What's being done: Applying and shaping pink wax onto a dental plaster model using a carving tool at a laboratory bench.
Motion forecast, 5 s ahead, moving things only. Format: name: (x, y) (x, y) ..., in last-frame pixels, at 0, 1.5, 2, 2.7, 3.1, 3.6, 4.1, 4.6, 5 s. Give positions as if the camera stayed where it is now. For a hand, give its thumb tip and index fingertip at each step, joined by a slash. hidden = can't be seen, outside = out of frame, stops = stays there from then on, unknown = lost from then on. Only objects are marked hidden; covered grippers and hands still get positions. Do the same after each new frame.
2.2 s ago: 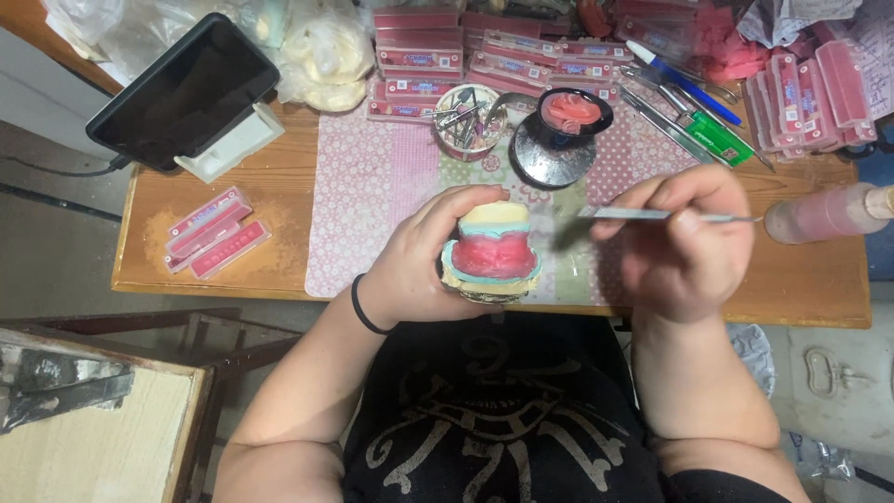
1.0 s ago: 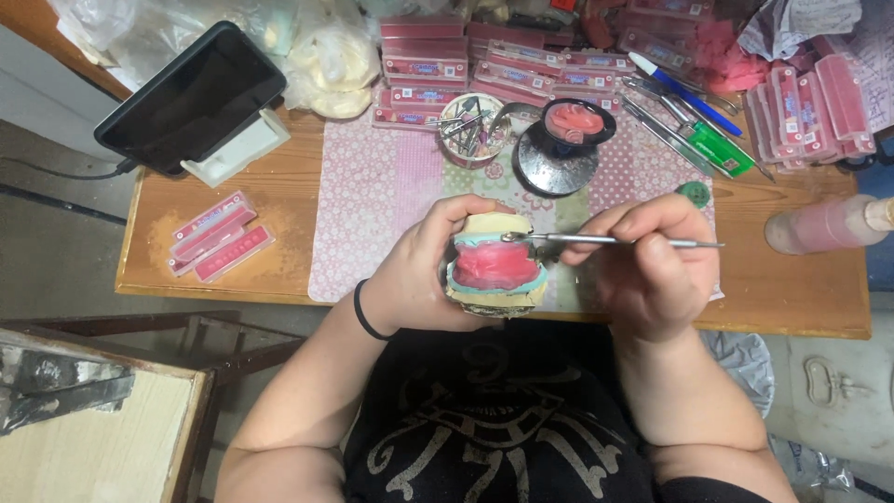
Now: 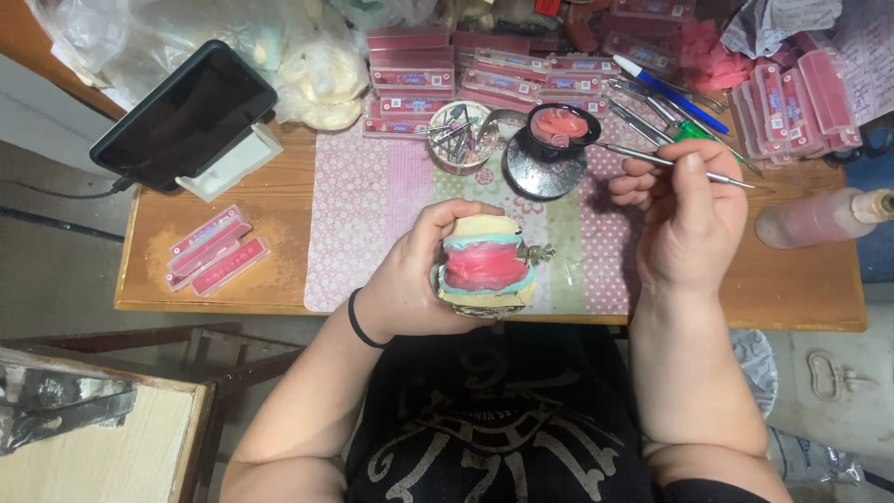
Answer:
dental plaster model with pink wax: (487, 264) (484, 265) (480, 264) (477, 263) (473, 264) (467, 259) (464, 254) (458, 252) (456, 250)
metal wax carving tool: (668, 163) (598, 270) (656, 236) (664, 167) (602, 257) (596, 271) (586, 278) (576, 273) (574, 269)
left hand: (499, 320)/(477, 210) (491, 330)/(472, 211) (482, 330)/(472, 208) (475, 327)/(469, 207) (476, 333)/(472, 208) (462, 335)/(465, 206) (458, 334)/(462, 203) (458, 326)/(459, 199) (454, 327)/(458, 198)
right hand: (689, 152)/(668, 154) (618, 281)/(602, 274) (671, 238)/(649, 228) (683, 156)/(666, 158) (641, 265)/(610, 259) (621, 291)/(597, 277) (593, 298)/(577, 283) (583, 298)/(567, 278) (588, 303)/(568, 277)

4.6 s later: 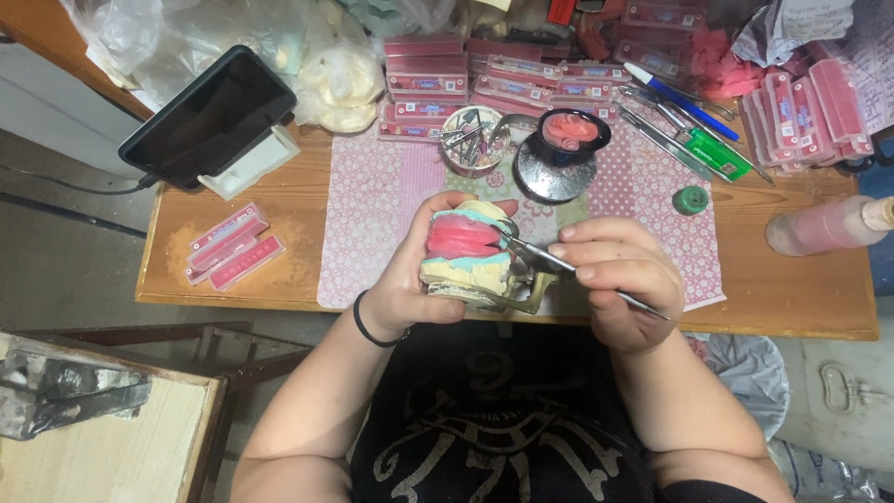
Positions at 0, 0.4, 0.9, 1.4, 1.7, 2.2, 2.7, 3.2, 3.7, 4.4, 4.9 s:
dental plaster model with pink wax: (469, 251) (467, 250) (479, 239) (492, 239) (501, 238) (502, 234) (505, 225) (501, 224) stops
metal wax carving tool: (584, 274) (582, 270) (667, 170) (690, 183) (626, 267) (645, 265) (667, 167) (644, 229) (607, 255) (665, 167) (576, 270)
left hand: (468, 323)/(471, 201) (464, 324)/(470, 199) (484, 302)/(467, 186) (514, 293)/(477, 190) (508, 269)/(498, 195) (515, 273)/(497, 187) (523, 268)/(493, 182) (515, 254)/(493, 183) (504, 252)/(505, 178) (523, 253)/(491, 182) (519, 251)/(494, 176)
right hand: (590, 298)/(575, 279) (595, 303)/(576, 278) (698, 164)/(675, 165) (719, 178)/(695, 178) (661, 272)/(633, 264) (662, 267)/(641, 262) (692, 156)/(672, 161) (669, 220)/(641, 223) (633, 259)/(611, 253) (689, 157)/(669, 161) (591, 281)/(569, 270)

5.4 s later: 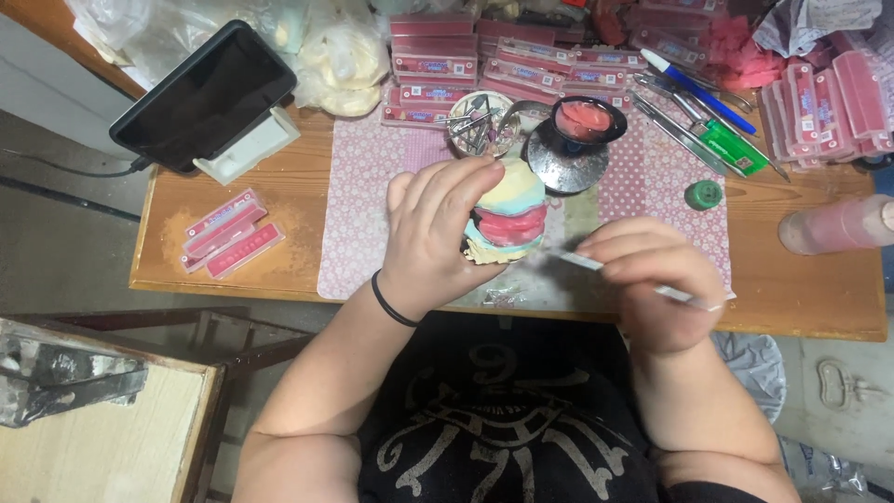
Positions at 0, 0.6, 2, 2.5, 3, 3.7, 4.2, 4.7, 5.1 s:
dental plaster model with pink wax: (507, 214) (507, 213) (500, 211) (496, 217) (498, 222) (498, 222) (502, 224) (513, 232) (516, 241)
metal wax carving tool: (626, 275) (683, 165) (633, 240) (682, 167) (610, 252) (614, 253) (688, 164) (690, 177) (635, 233)
left hand: (522, 244)/(502, 168) (513, 245)/(493, 172) (516, 239)/(492, 164) (511, 254)/(481, 166) (510, 259)/(487, 168) (513, 259)/(487, 171) (523, 269)/(485, 182) (526, 269)/(507, 185) (531, 291)/(510, 192)
right hand: (621, 290)/(602, 275) (706, 155)/(684, 156) (661, 239)/(638, 239) (705, 157)/(685, 159) (646, 253)/(620, 247) (644, 255)/(618, 250) (713, 154)/(691, 155) (721, 168)/(694, 169) (661, 233)/(643, 227)

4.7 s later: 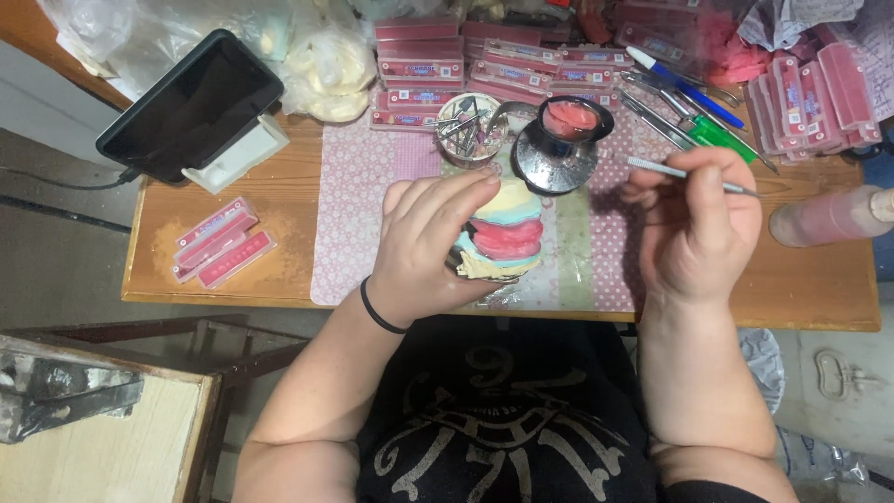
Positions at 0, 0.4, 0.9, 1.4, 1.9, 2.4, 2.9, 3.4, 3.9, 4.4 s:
dental plaster model with pink wax: (503, 232) (506, 241) (505, 242) (504, 240) (504, 243) (503, 242) (500, 238) (516, 246) stops
metal wax carving tool: (677, 172) (624, 230) (693, 186) (670, 160) (623, 241) (635, 258) (676, 163) (659, 211) (624, 265) (634, 267)
left hand: (517, 268)/(494, 185) (522, 290)/(498, 192) (523, 293)/(498, 190) (521, 288)/(494, 186) (529, 289)/(497, 187) (528, 282)/(493, 188) (523, 285)/(483, 189) (516, 300)/(516, 197) (512, 303)/(513, 200) (514, 308)/(513, 198)
right hand: (707, 162)/(681, 164) (649, 229)/(631, 224) (723, 181)/(698, 174) (697, 148)/(670, 150) (658, 247)/(624, 242) (661, 274)/(632, 263) (702, 151)/(674, 152) (683, 198)/(653, 200) (641, 270)/(619, 264) (651, 273)/(629, 267)

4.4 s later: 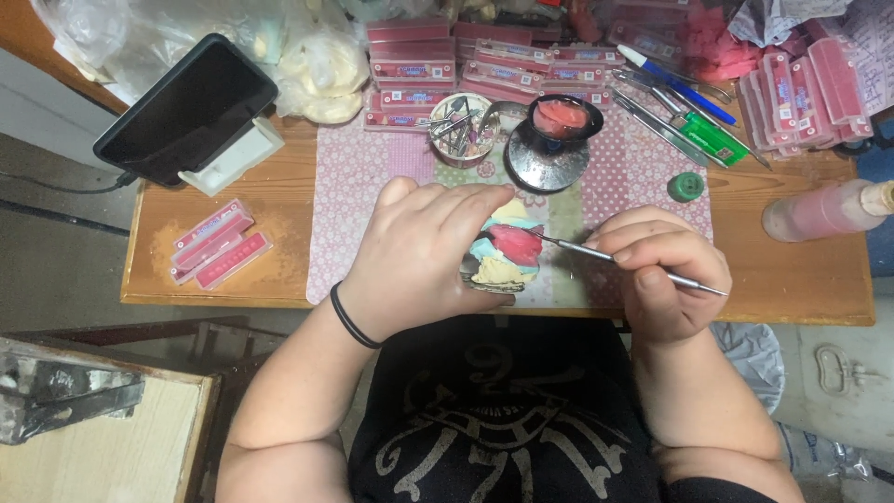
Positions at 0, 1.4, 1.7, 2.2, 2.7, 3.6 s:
dental plaster model with pink wax: (507, 245) (511, 240) (510, 240) (515, 242) (500, 237) (405, 187)
metal wax carving tool: (624, 261) (632, 239) (640, 241) (588, 244) (683, 176) (646, 169)
left hand: (508, 304)/(504, 195) (513, 299)/(506, 193) (510, 294)/(506, 190) (518, 290)/(515, 189) (514, 290)/(491, 188) (428, 240)/(363, 140)
right hand: (640, 266)/(620, 261) (656, 243)/(634, 235) (666, 244)/(642, 238) (611, 261)/(583, 245) (706, 168)/(679, 168) (652, 143)/(640, 166)

